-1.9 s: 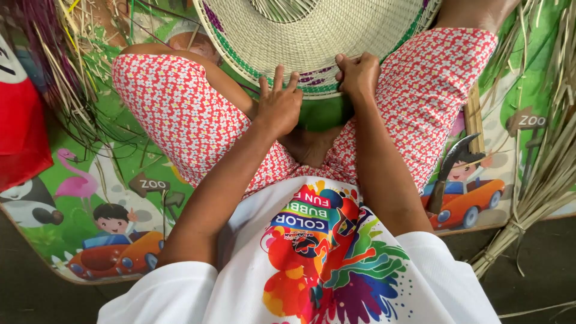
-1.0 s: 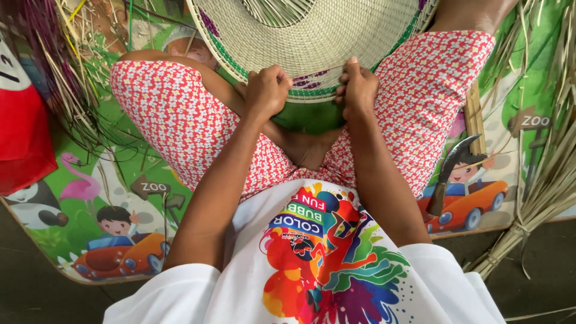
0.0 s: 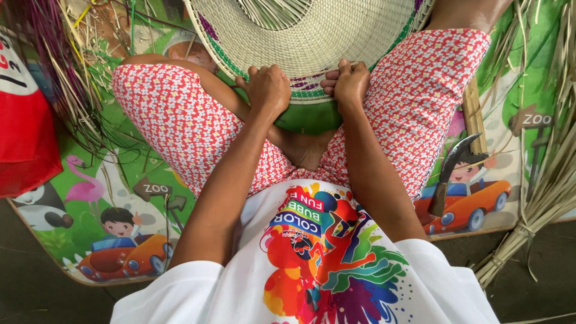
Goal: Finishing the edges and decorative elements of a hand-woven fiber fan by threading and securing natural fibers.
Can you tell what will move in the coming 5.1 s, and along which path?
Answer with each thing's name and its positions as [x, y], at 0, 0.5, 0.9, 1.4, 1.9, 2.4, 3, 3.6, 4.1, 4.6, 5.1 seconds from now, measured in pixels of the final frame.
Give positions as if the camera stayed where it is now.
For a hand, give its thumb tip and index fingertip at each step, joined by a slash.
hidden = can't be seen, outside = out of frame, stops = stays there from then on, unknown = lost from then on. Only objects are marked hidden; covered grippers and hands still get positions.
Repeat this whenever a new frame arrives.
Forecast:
purple fiber strand: hidden hidden hidden hidden hidden [309, 74] [309, 74] [310, 74] [299, 80] [296, 82] [310, 74]
thin weaving needle: [320, 73] [321, 72] [322, 71] [322, 70] [324, 69] [329, 66] [328, 66] [329, 66] [321, 63] [309, 65] [340, 57]
left hand: [285, 77]/[281, 81] [284, 75]/[281, 81] [283, 74]/[281, 81] [286, 75]/[284, 81] [292, 75]/[289, 81] [284, 75]/[282, 80] [284, 75]/[283, 79] [290, 75]/[290, 81] [289, 83]/[287, 79] [287, 81]/[289, 79] [307, 82]/[311, 71]
right hand: [345, 62]/[342, 67] [346, 61]/[342, 65] [346, 61]/[342, 65] [347, 60]/[343, 64] [347, 60]/[345, 64] [360, 57]/[355, 62] [359, 58]/[354, 62] [358, 58]/[353, 61] [306, 83]/[315, 79] [301, 79]/[308, 80] [324, 69]/[326, 77]

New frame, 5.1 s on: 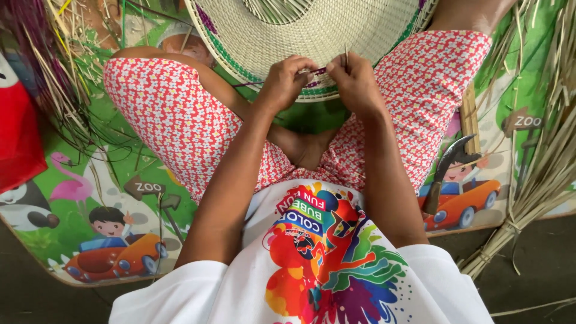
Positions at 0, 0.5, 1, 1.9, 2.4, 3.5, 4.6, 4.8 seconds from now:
purple fiber strand: [315, 72] [318, 67] [297, 73] [290, 63] [303, 66] [294, 78] [298, 63] [281, 55]
thin weaving needle: [347, 56] [354, 56] [361, 56] [357, 61] [350, 60] stops
left hand: [312, 80]/[316, 69] [290, 49]/[295, 42] [292, 73]/[293, 74] [288, 77]/[290, 76] [301, 71]/[303, 70] [288, 79]/[285, 81] [297, 80]/[299, 77] [290, 77]/[283, 75]
right hand: [330, 67]/[332, 75] [369, 46]/[365, 49] [345, 56]/[352, 54] [347, 60]/[350, 59] [338, 60]/[344, 59] stops

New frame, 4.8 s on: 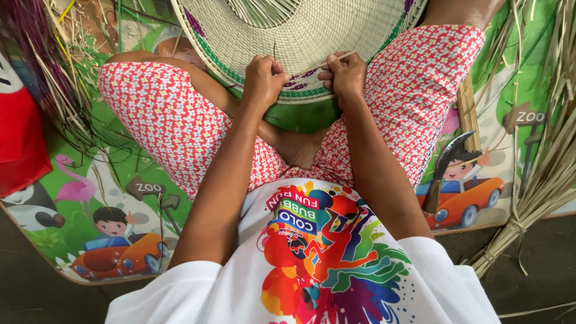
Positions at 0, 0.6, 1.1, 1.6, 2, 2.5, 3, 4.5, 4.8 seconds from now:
purple fiber strand: [275, 56] [276, 71] [299, 68] [284, 78] [283, 78] [284, 78] [289, 80] [234, 86] [233, 85]
left hand: [285, 77]/[278, 76] [284, 76]/[278, 75] [290, 78]/[291, 76] [276, 75]/[271, 81] [275, 75]/[272, 83] [274, 75]/[270, 83] [281, 74]/[278, 80] [284, 74]/[283, 79] [295, 76]/[282, 76]

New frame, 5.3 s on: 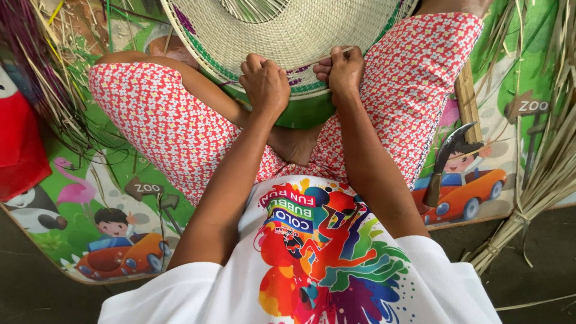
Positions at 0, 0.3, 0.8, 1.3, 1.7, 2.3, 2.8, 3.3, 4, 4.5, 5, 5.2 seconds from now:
round woven fiber fan: [286, 31] [282, 30] [283, 31] [277, 30] [272, 31] [272, 34] [285, 26] stops
purple fiber strand: [229, 84] [228, 86] [229, 85] [287, 73] [286, 77] [303, 69] [305, 75] [312, 74] [313, 73] [346, 62] [351, 52] [356, 47]
thin weaving needle: [337, 54] [337, 55] [333, 56] [311, 62] [298, 68] hidden hidden hidden hidden hidden [324, 67] [321, 71]
left hand: [281, 70]/[277, 73] [278, 72]/[274, 75] [282, 70]/[281, 77] [279, 73]/[277, 76] [277, 78]/[277, 77] [269, 87]/[269, 69] [297, 122]/[290, 100] [297, 125]/[291, 100] [295, 128]/[289, 106] stops
right hand: [336, 48]/[335, 51] [340, 49]/[338, 52] [341, 48]/[338, 51] [300, 75]/[303, 69] [291, 74]/[297, 74] [333, 58]/[344, 57] [353, 61]/[352, 66] [319, 64]/[323, 74] [322, 67]/[327, 77] [327, 68]/[333, 74] [315, 73]/[320, 78] [311, 77]/[316, 81]

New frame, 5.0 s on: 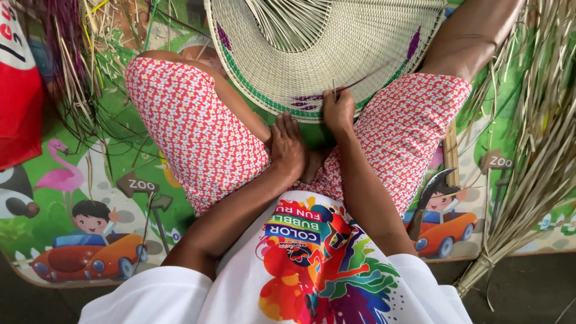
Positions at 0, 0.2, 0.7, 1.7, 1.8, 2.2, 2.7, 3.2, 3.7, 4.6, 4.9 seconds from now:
round woven fiber fan: [320, 40] [320, 40] [320, 40] [320, 40] [320, 40] [320, 40] [320, 40] [322, 44] [317, 42] [348, 34] [348, 34]
purple fiber strand: [360, 80] [366, 77] [369, 72] [370, 65] [370, 65] [370, 64] [371, 64] [371, 69] [370, 69] [366, 69] [411, 64]
left hand: [297, 139]/[295, 120] [297, 139]/[296, 121] [296, 139]/[296, 120] [296, 138]/[296, 119] [296, 138]/[296, 120] [296, 138]/[296, 118] [298, 138]/[295, 118] [304, 93]/[300, 94] [301, 89]/[297, 94] unknown
right hand: [326, 93]/[329, 98] [321, 95]/[325, 100] [325, 94]/[327, 97] [327, 92]/[330, 93] [327, 92]/[330, 92] [328, 92]/[331, 94] [328, 93]/[330, 91] [330, 91]/[334, 90] [302, 130]/[308, 128] [391, 117]/[395, 119] [466, 130]/[469, 131]

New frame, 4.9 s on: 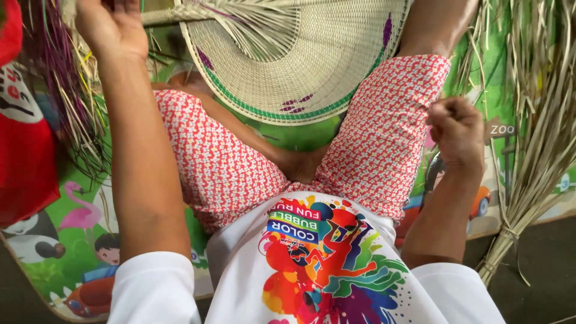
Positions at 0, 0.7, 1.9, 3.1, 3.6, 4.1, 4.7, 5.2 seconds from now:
round woven fiber fan: [292, 40] [296, 38] outside outside outside outside outside outside
purple fiber strand: [363, 61] [456, 30] outside outside outside outside outside outside
left hand: outside [180, 57]/[177, 46] [190, 21]/[168, 24] [186, 33]/[177, 34] [185, 35]/[179, 36] [185, 34]/[181, 38] [190, 35]/[185, 39] [192, 35]/[180, 35]
right hand: [435, 109]/[438, 110] [446, 104]/[438, 112] [439, 112]/[434, 121] [436, 102]/[431, 113] [435, 100]/[430, 111] [435, 97]/[430, 107] [441, 96]/[435, 105] [442, 96]/[435, 106]

